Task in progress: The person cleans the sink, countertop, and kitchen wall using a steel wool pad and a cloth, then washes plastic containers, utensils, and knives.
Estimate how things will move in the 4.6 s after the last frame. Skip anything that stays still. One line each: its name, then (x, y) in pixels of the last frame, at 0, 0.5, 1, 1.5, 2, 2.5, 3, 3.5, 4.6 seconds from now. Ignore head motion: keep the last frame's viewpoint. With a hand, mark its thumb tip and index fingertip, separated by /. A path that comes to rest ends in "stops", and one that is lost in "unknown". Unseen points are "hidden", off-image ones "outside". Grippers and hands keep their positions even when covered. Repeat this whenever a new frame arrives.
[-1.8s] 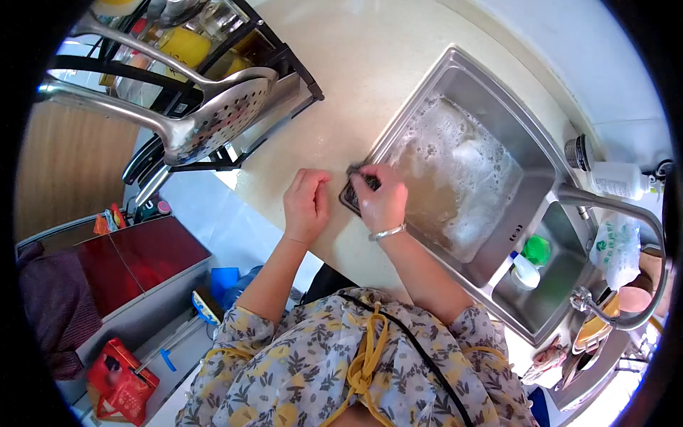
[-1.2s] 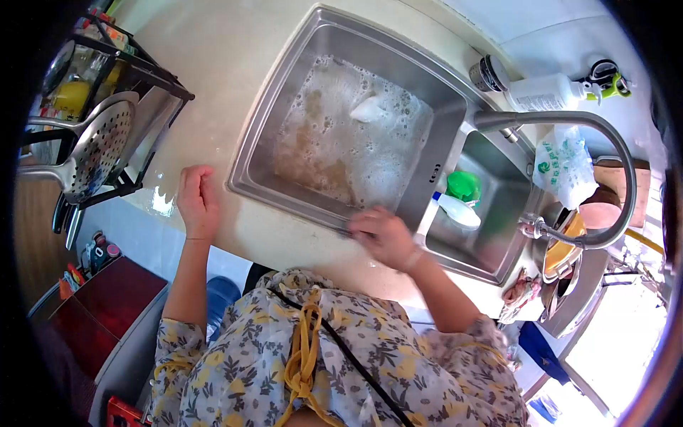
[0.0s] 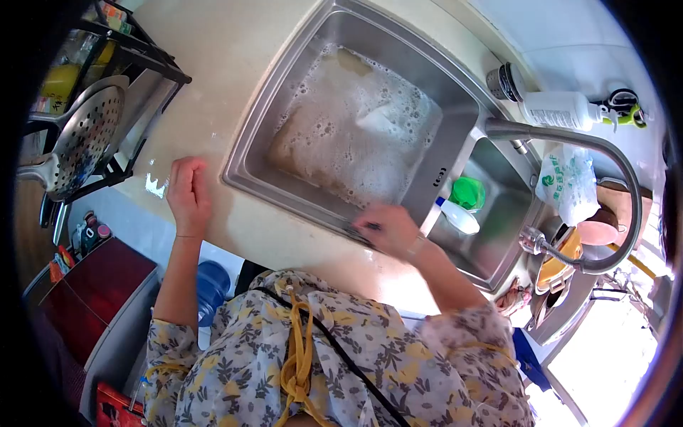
steel wool pad: (363, 230) (313, 206) (351, 140) (390, 243) (227, 179) (368, 136) (469, 120) (419, 43) (379, 125)
right hand: (365, 231)/(360, 226) (315, 207)/(311, 203) (349, 150)/(346, 137) (390, 250)/(385, 237) (235, 179)/(232, 177) (376, 175)/(383, 172) (474, 113)/(486, 119) (428, 47)/(432, 50) (381, 137)/(388, 128)

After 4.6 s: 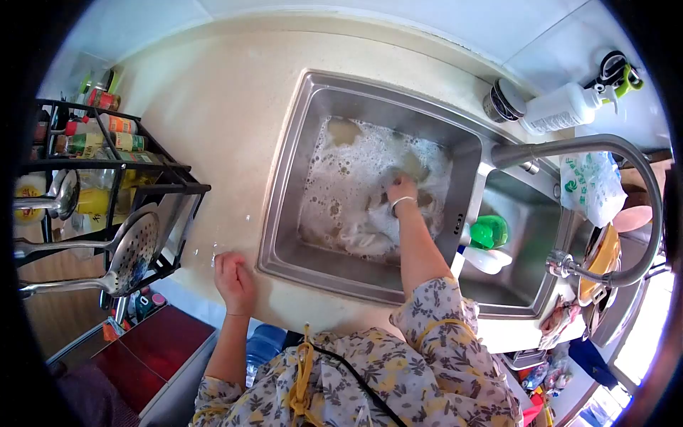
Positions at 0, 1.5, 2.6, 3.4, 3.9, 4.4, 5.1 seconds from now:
steel wool pad: (395, 181) (366, 172) (281, 268) (364, 284) (353, 256) (341, 222) (317, 224)
left hand: (237, 264)/(241, 261) (239, 262)/(243, 259) (237, 262)/(238, 254) (237, 264)/(238, 257) (235, 261)/(237, 257) (356, 226)/(348, 205) (330, 210)/(324, 210)
right hand: (399, 192)/(404, 182) (370, 181)/(367, 171) (289, 278)/(288, 266) (371, 293)/(364, 279) (384, 220)/(381, 204) (368, 207)/(344, 214) (351, 231)/(346, 229)

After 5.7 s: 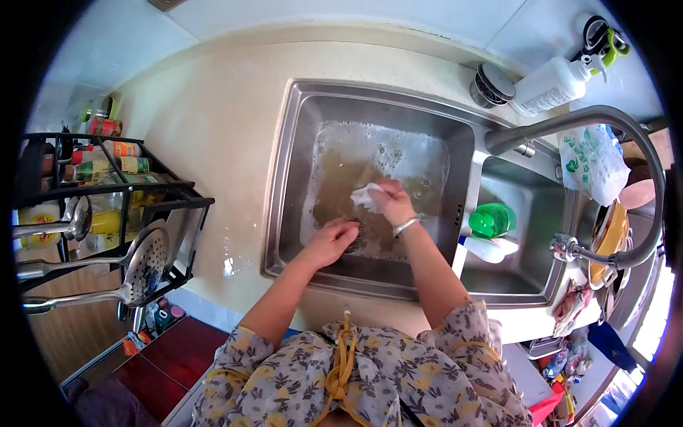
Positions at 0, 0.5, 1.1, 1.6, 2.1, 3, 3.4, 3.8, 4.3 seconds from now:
steel wool pad: (351, 237) (358, 232) (367, 224) (367, 224) (367, 224) hidden hidden hidden hidden
white cloth: (366, 196) (381, 189) (400, 179) (487, 126) (446, 110) (296, 85) (278, 182) (299, 116) (267, 263)
left hand: (356, 236)/(352, 222) (328, 184)/(359, 172) (342, 229)/(330, 198) (259, 219)/(255, 209) (262, 219)/(258, 208) (258, 220)/(255, 212) (248, 220)/(246, 207) (241, 220)/(239, 207) (221, 221)/(232, 207)
right hand: (372, 189)/(371, 189) (353, 218)/(356, 194) (407, 162)/(402, 158) (479, 129)/(495, 127) (442, 109)/(447, 106) (288, 95)/(293, 94) (270, 199)/(276, 193) (290, 121)/(298, 116) (269, 272)/(270, 260)

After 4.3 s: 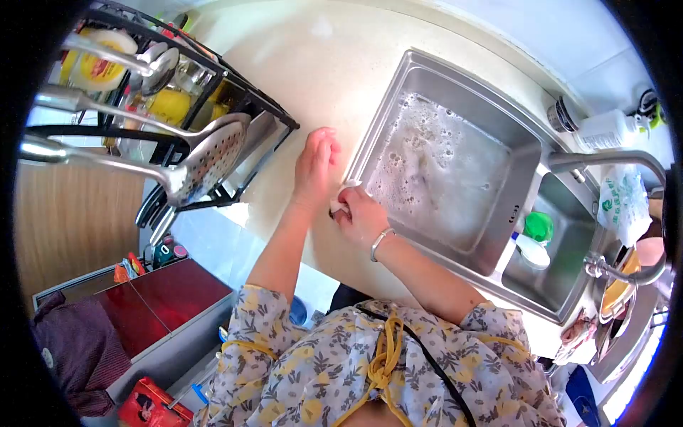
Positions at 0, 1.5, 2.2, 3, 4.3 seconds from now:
white cloth: (340, 203) (323, 88) (471, 94) (422, 167) (435, 183)
left hand: (322, 140)/(331, 132) (304, 202)/(304, 195) (351, 191)/(354, 183) (424, 161)/(428, 164) (436, 165)/(438, 171)
right hand: (341, 212)/(344, 201) (336, 97)/(328, 87) (477, 106)/(476, 104) (430, 192)/(436, 173) (622, 269)/(623, 242)

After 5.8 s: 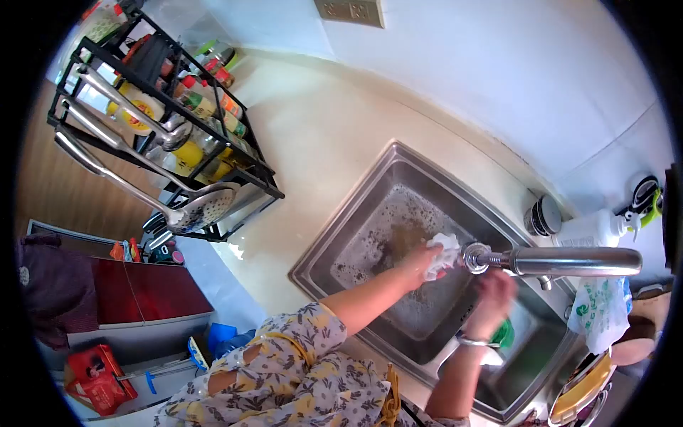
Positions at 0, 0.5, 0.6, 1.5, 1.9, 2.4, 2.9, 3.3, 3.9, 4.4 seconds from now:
white cloth: (442, 254) (441, 253) (433, 256) hidden hidden (402, 259) (383, 244) outside outside outside
left hand: (442, 245)/(445, 244) (446, 240)/(454, 248) (444, 241)/(452, 249) (463, 238)/(467, 230) (422, 224)/(426, 244) (405, 271)/(404, 246) (373, 242)/(378, 231) (331, 222)/(331, 186) (330, 219)/(331, 184) (327, 217)/(328, 184)
right hand: (492, 279)/(498, 272) (445, 246)/(451, 243) (440, 248)/(442, 245) (551, 302)/(554, 297) (570, 275)/(565, 262) (402, 288)/(411, 275) (386, 254)/(393, 240) (455, 1)/outside outside outside

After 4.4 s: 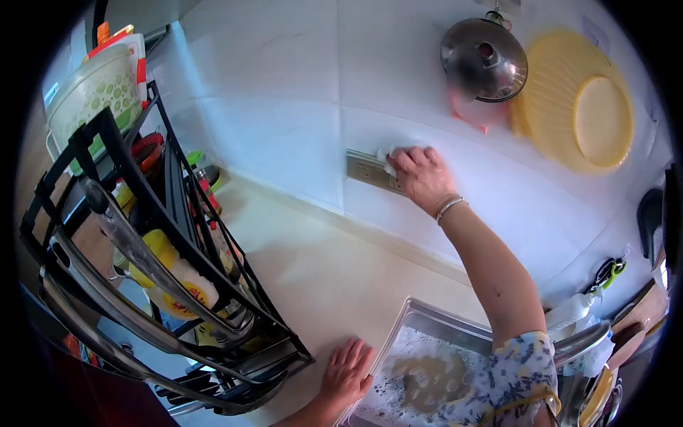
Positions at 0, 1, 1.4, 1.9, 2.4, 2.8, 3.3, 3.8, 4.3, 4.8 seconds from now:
white cloth: (391, 159) (321, 70) (355, 12) outside outside (596, 24) (635, 144) (513, 232) (369, 46) (346, 152)
right hand: (402, 170)/(395, 158) (328, 98)/(319, 81) outside outside outside unknown

